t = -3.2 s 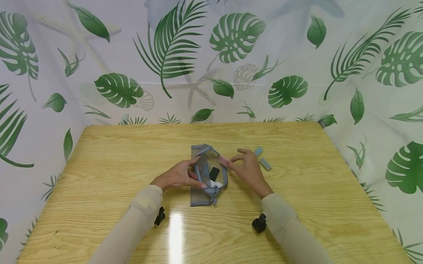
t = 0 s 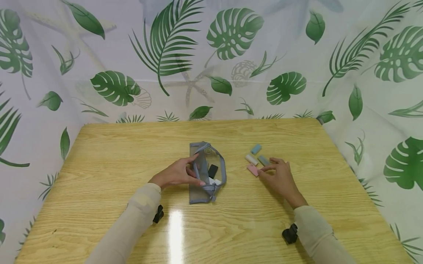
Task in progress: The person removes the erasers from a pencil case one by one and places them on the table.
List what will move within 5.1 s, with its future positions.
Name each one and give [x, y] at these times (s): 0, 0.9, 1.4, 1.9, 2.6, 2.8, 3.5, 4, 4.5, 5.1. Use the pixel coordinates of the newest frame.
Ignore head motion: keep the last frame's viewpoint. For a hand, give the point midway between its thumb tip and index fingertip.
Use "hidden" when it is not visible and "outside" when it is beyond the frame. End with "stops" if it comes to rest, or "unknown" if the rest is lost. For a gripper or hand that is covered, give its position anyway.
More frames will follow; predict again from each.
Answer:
slim white eraser: [212, 181] [212, 181] [212, 181] [212, 181] [215, 180] [214, 180] [215, 181] [215, 180] [216, 178] [230, 170]
right hand: [262, 169] [257, 162] [236, 167] [228, 176] [228, 174] [227, 174] [225, 177] [224, 177] [227, 175] [241, 167]

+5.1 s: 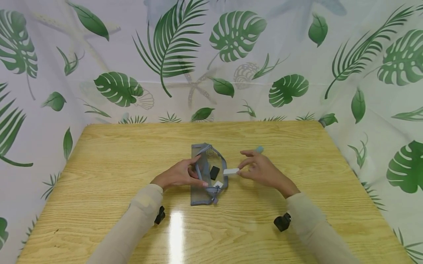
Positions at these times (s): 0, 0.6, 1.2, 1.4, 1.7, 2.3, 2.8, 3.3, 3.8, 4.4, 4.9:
slim white eraser: [231, 172] [244, 168] [241, 162] stops
right hand: [242, 169] [253, 165] [251, 161] [250, 160] [250, 160] [250, 163] [250, 164] [250, 161] [244, 160] [231, 170] [227, 176]

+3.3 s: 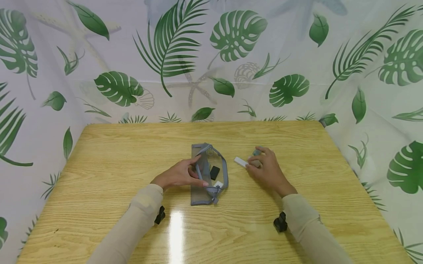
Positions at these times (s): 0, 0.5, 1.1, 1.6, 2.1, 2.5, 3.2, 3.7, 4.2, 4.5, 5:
right hand: [251, 161] [244, 160] [232, 170] [227, 176] [227, 178] stops

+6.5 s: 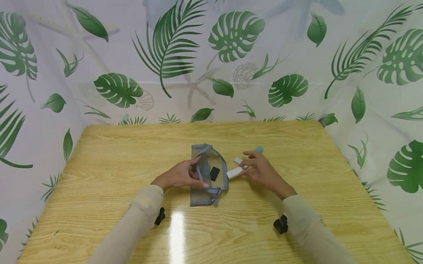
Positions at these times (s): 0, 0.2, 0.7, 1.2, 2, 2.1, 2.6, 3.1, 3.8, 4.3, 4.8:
thick white eraser: [235, 172] [241, 171] [259, 172] [271, 175] [273, 179] stops
right hand: [244, 167] [250, 166] [268, 167] [278, 171] [279, 174] [279, 175] [279, 171] [265, 162] [236, 163] [227, 168] [224, 171]

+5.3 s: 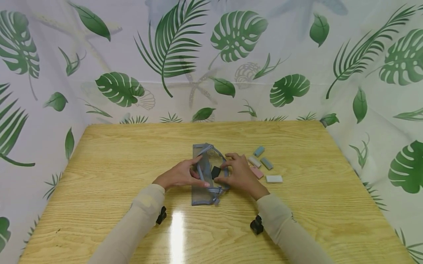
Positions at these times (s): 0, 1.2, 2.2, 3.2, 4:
black eraser: [215, 173] [215, 173] [217, 171] [240, 158] [267, 156]
right hand: [224, 171] [222, 172] [225, 169] [247, 158] [272, 157]

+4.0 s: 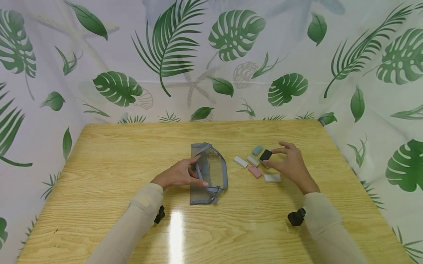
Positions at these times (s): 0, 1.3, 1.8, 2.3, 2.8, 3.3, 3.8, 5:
black eraser: [266, 155] [281, 167] stops
right hand: [270, 156] [283, 165] [284, 166] [284, 166] [284, 162] [268, 157] [240, 158] [220, 165]

